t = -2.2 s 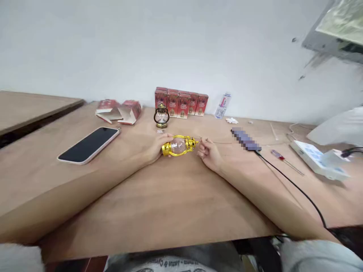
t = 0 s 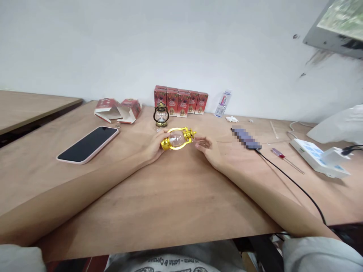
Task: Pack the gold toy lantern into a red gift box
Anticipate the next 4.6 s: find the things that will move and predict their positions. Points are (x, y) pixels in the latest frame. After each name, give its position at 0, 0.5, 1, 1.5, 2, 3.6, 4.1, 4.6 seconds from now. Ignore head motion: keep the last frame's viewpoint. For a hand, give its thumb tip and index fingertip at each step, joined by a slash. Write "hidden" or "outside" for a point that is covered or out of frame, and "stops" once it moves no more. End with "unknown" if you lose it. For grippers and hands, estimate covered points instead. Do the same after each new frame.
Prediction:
gold toy lantern: (178, 138) (180, 140) (178, 138) (182, 141) (184, 143) (207, 133) stops
red gift box: (129, 110) (129, 110) (129, 110) (129, 110) (129, 110) (126, 112) (135, 110) (161, 111)
left hand: (172, 134)/(172, 134) (178, 140)/(178, 133) (173, 136)/(177, 132) (178, 140)/(181, 138) (180, 144)/(180, 138) (136, 128)/(126, 128) (142, 110)/(137, 115) (138, 105)/(139, 98)
right hand: (194, 146)/(197, 140) (197, 139)/(195, 139) (211, 135)/(212, 132) (199, 140)/(201, 136) (200, 137)/(204, 134) (202, 137)/(209, 132) (205, 141)/(213, 128) (189, 154)/(206, 134)

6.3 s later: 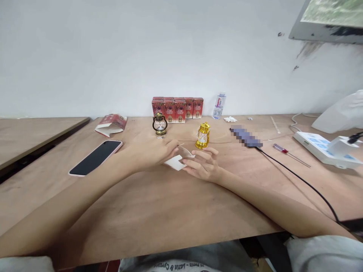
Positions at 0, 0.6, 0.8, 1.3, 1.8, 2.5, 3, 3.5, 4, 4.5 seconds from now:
red gift box: (175, 156) (176, 151) (176, 153) (174, 162) (173, 156) (175, 145) stops
left hand: (177, 149)/(172, 148) (176, 143)/(175, 140) (181, 152)/(181, 148) (182, 164)/(181, 169) (178, 164)/(181, 163) (185, 163)/(185, 154) (180, 155)/(182, 154) (179, 164)/(181, 154) (181, 159)/(184, 152) (182, 161)/(185, 152)
right hand: (183, 166)/(182, 166) (192, 159)/(190, 148) (192, 162)/(188, 150) (186, 165)/(185, 154) (183, 159)/(183, 151) (186, 163)/(184, 154) (185, 162)/(182, 157) (182, 162)/(184, 162) (183, 159)/(185, 159) (184, 158)/(185, 158)

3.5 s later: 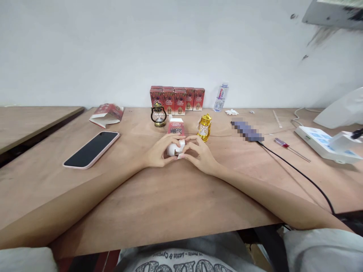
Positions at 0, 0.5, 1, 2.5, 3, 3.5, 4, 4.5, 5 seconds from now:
left hand: (178, 157)/(180, 147) (180, 152)/(183, 145) (181, 154)/(184, 145) (181, 154)/(184, 140) (182, 151)/(183, 141) (183, 152)/(182, 141) (181, 149)/(182, 142) stops
right hand: (181, 155)/(184, 154) (182, 152)/(184, 152) (183, 150)/(184, 151) (183, 149)/(187, 147) (183, 143)/(188, 148) (184, 147)/(186, 143) (190, 155)/(189, 143) (187, 143)/(185, 143) (184, 146)/(187, 145)

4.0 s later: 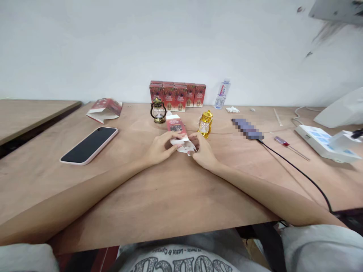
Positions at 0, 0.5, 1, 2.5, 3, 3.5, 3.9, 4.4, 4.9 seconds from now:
right hand: (190, 153)/(189, 140) (187, 140)/(185, 140) (184, 142)/(187, 142) (186, 152)/(184, 147) (185, 149)/(183, 148) (185, 151)/(182, 149) (181, 148)/(183, 147) (182, 147)/(185, 145) (184, 145)/(187, 147)

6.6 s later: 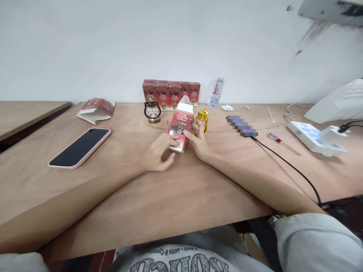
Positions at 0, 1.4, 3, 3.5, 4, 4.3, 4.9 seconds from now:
gold toy lantern: (201, 122) (202, 124) hidden (179, 115) (178, 121) (180, 126) (179, 126)
red gift box: (180, 128) (178, 138) (178, 140) (179, 139) (180, 138) (180, 139) (176, 139)
left hand: (173, 154)/(178, 147) (182, 150)/(174, 131) (184, 151)/(174, 130) (184, 151)/(175, 132) (184, 152)/(173, 124) (184, 153)/(173, 120) (182, 152)/(170, 122)

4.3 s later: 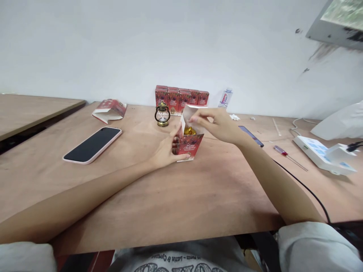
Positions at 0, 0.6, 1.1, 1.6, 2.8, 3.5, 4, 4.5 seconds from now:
red gift box: (189, 144) (187, 144) (192, 148) (191, 148) (201, 122) (193, 104) stops
black and bronze toy lantern: (162, 115) (162, 115) (162, 115) (162, 115) (162, 115) (162, 115) (160, 115) (183, 124)
left hand: (190, 157)/(182, 125) (189, 157)/(180, 126) (191, 163)/(184, 127) (192, 162)/(184, 126) (185, 156)/(188, 151) (184, 156)/(188, 152) (184, 156)/(187, 153) (184, 147)/(177, 132)
right hand: (191, 119)/(193, 122) (197, 122)/(192, 108) (192, 108)/(193, 117) unknown

